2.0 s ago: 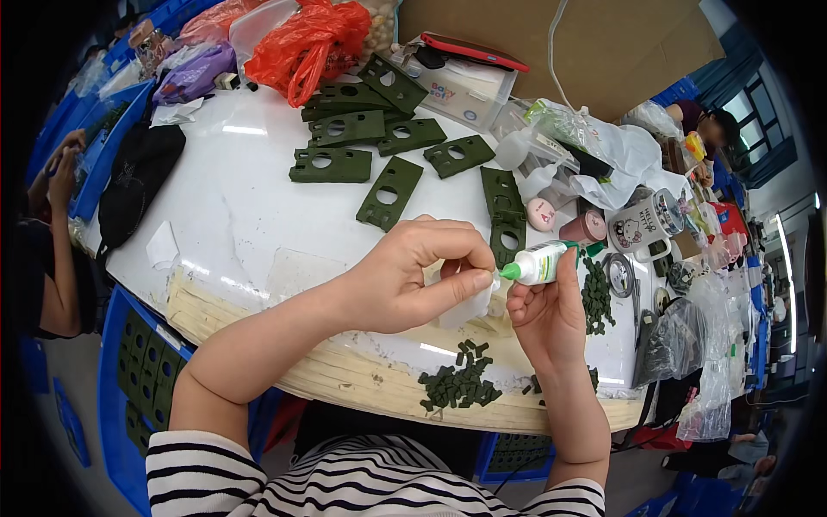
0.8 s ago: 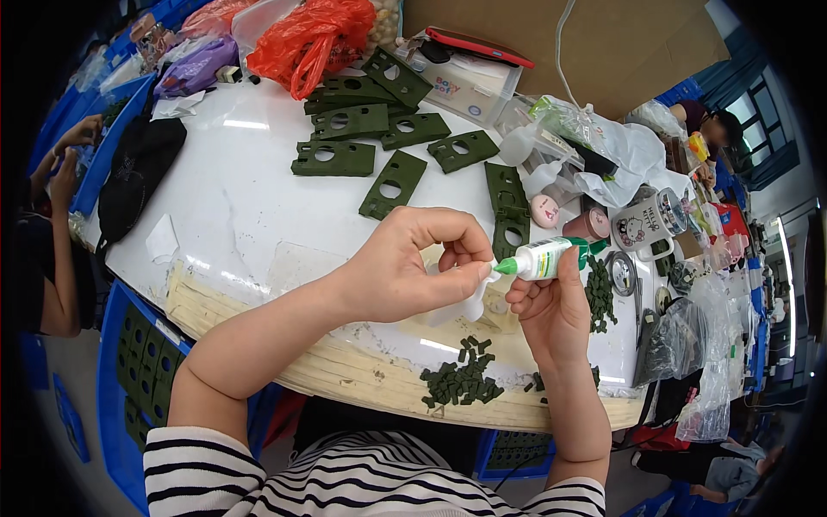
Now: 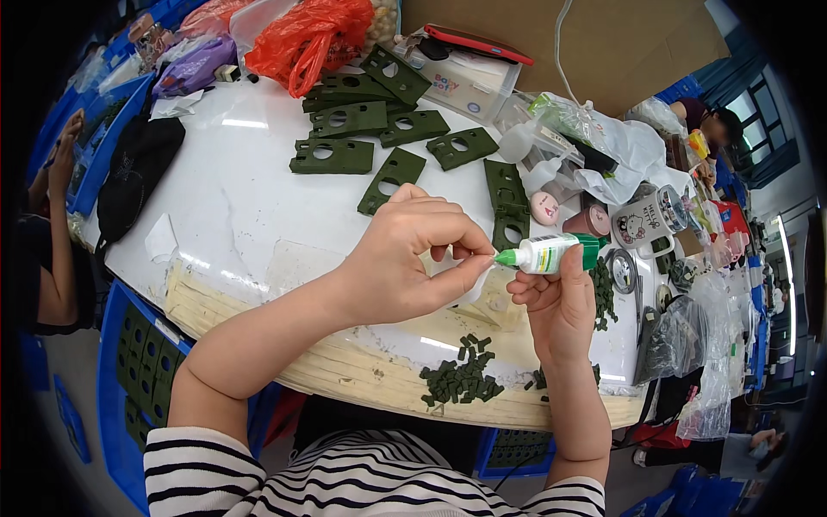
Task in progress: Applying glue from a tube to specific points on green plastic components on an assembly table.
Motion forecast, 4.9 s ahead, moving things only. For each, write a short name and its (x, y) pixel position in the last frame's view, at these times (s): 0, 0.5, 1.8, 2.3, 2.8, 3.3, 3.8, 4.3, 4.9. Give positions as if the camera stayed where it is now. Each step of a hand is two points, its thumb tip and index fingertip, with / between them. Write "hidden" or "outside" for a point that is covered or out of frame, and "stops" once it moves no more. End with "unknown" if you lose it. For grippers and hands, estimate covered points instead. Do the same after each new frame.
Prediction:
white and green glue bottle: (549, 255) (543, 254) (550, 253) (551, 251) (564, 249) (568, 252) (654, 264) (596, 261) (597, 261)
white tissue: (472, 287) hidden (457, 275) (414, 282) (417, 274) (417, 274) hidden hidden hidden
green plastic tank hull plate: (393, 180) (393, 180) (393, 180) (393, 180) (396, 179) (518, 239) (498, 222) (536, 241) (530, 242)
left hand: (478, 265)/(479, 261) (473, 269)/(474, 267) (464, 245)/(470, 249) (421, 281)/(414, 275) (394, 210)/(375, 185) (454, 261)/(495, 193) (471, 272)/(469, 198) (486, 298)/(500, 222) unknown
right hand: (581, 248)/(531, 254) (574, 246)/(525, 257) (586, 242)/(529, 251) (587, 242)/(533, 251) (598, 241)/(550, 245) (600, 249)/(558, 226) (692, 278)/(657, 239) (610, 272)/(598, 239) (610, 272)/(602, 238)

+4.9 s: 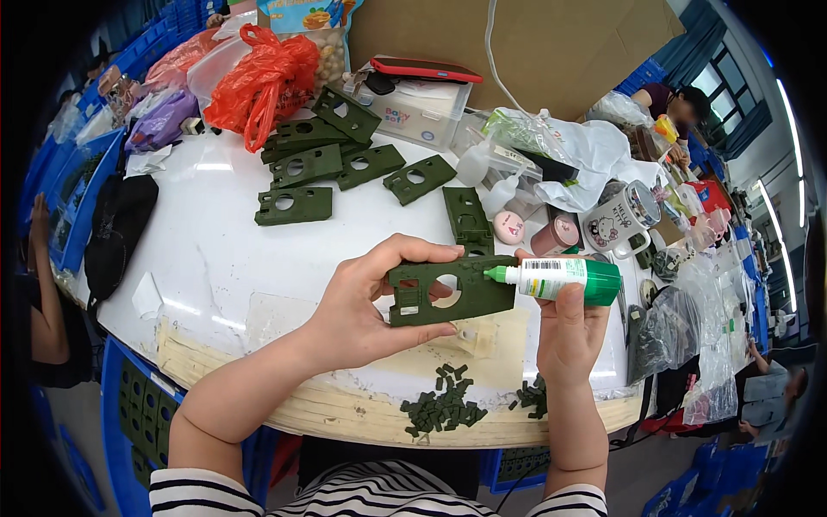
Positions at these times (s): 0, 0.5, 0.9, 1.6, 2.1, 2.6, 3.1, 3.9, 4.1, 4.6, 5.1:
right hand: (571, 289)/(562, 254) (570, 287)/(560, 253) (570, 282)/(545, 257) stops

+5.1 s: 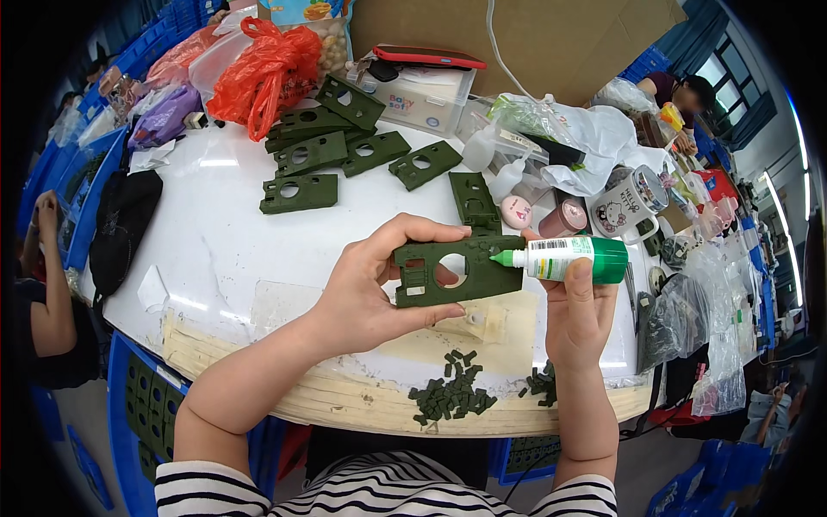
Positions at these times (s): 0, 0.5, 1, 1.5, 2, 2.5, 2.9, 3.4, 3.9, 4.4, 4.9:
white and green glue bottle: (565, 258) (584, 259) (558, 270) (535, 286) (537, 287) (538, 288) (535, 289) (535, 289) (568, 270) stops
green plastic tank hull plate: (459, 270) (461, 275) (464, 317) (464, 336) (466, 335) (465, 334) (464, 334) (463, 331) stops
left hand: (453, 318)/(457, 236) (455, 315)/(447, 231) (458, 322)/(483, 259) (458, 337)/(488, 281) (460, 333)/(488, 279) stops
right hand: (581, 261)/(554, 236) (620, 262)/(579, 233) (566, 282)/(548, 247) (535, 302)/(529, 260) (531, 300)/(526, 262) (537, 303)/(527, 263) (526, 302)/(522, 264) (525, 304)/(523, 265) (588, 273)/(556, 254) (567, 274)/(553, 252) (564, 273)/(554, 252)

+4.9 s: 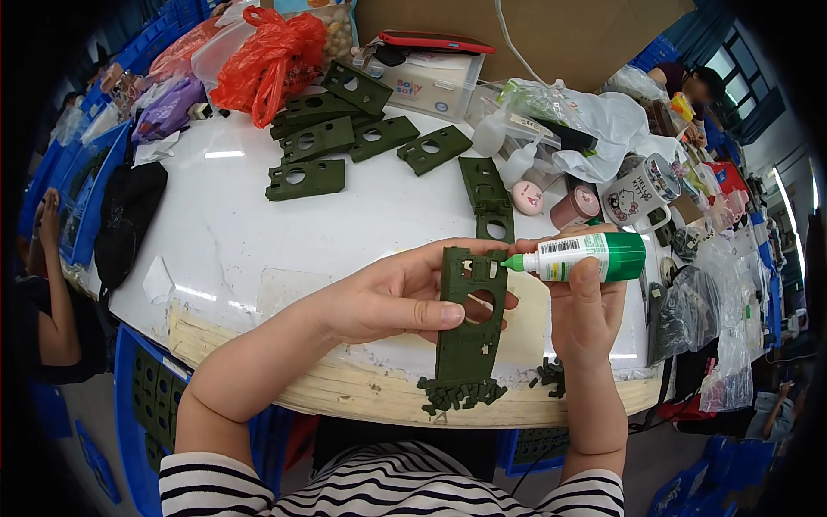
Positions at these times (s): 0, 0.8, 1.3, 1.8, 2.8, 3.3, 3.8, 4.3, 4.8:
white and green glue bottle: (578, 257) (577, 259) (576, 259) (588, 246) (606, 235) (601, 228) (600, 227) (604, 231) (605, 233)
white tissue: (377, 260) (377, 260) (377, 260) (377, 260) (377, 260) (377, 260) (377, 260) (409, 286) (375, 358)
green plastic tank hull plate: (472, 314) (470, 312) (469, 311) (464, 305) (396, 223) stops
left hand: (470, 312)/(501, 252) (470, 310)/(504, 250) (467, 309)/(504, 247) (460, 310)/(491, 232) outside unknown
right hand: (578, 259)/(567, 238) (593, 264)/(570, 242) (588, 267)/(567, 243) (612, 243)/(576, 229) (622, 226)/(592, 206) (622, 218)/(588, 203) (617, 217)/(578, 204) (623, 220)/(595, 208) (626, 225)/(595, 211)

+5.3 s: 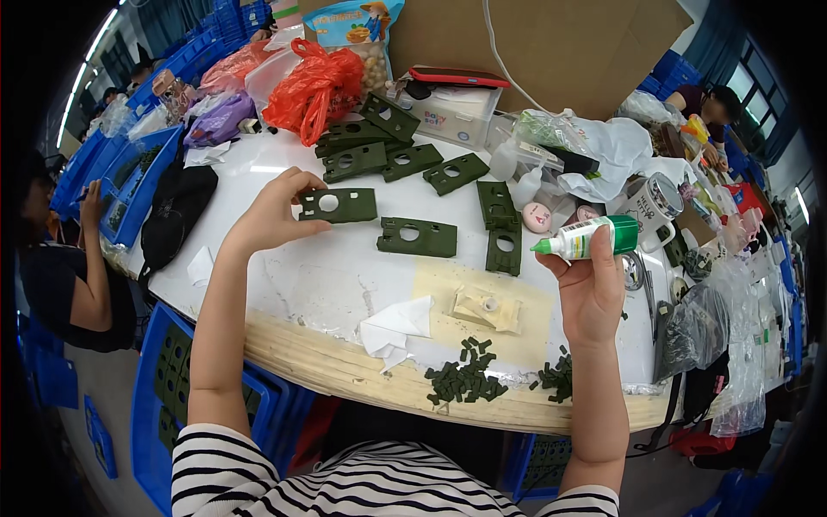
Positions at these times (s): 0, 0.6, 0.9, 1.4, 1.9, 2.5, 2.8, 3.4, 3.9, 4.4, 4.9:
white and green glue bottle: (588, 239) (560, 254) (558, 256) (556, 256) (556, 256) (555, 256) (555, 256) (555, 256) (554, 257) (575, 251) (513, 286)
green plastic tank hull plate: (337, 206) (471, 275) (467, 272) (468, 271) (467, 271) (466, 272) (466, 272) (465, 270) (465, 271) (455, 267) (457, 337)
left hand: (327, 225)/(326, 188) (447, 310)/(458, 243) (446, 309)/(456, 240) (447, 307)/(457, 240) (447, 308)/(458, 241) (447, 308)/(457, 240) (447, 308)/(458, 240) (449, 303)/(458, 237) (449, 304)/(458, 238) (436, 280)/(451, 218) (448, 323)/(487, 279)
right hand: (606, 233)/(581, 222) (566, 252)/(555, 235) (564, 258)/(554, 240) (560, 256)/(554, 240) (560, 256)/(554, 241) (559, 256)/(554, 240) (561, 256)/(554, 240) (558, 256)/(550, 243) (559, 255)/(550, 244) (600, 248)/(573, 233) (507, 304)/(505, 266)

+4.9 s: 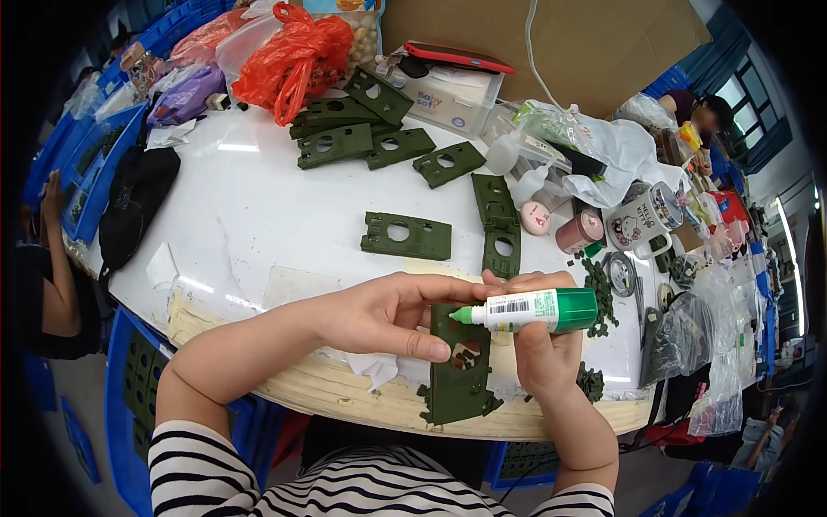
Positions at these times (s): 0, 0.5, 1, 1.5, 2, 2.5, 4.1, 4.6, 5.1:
white and green glue bottle: (527, 310) (529, 306) (530, 307) (532, 308) (529, 310) (528, 310) (556, 295) stops

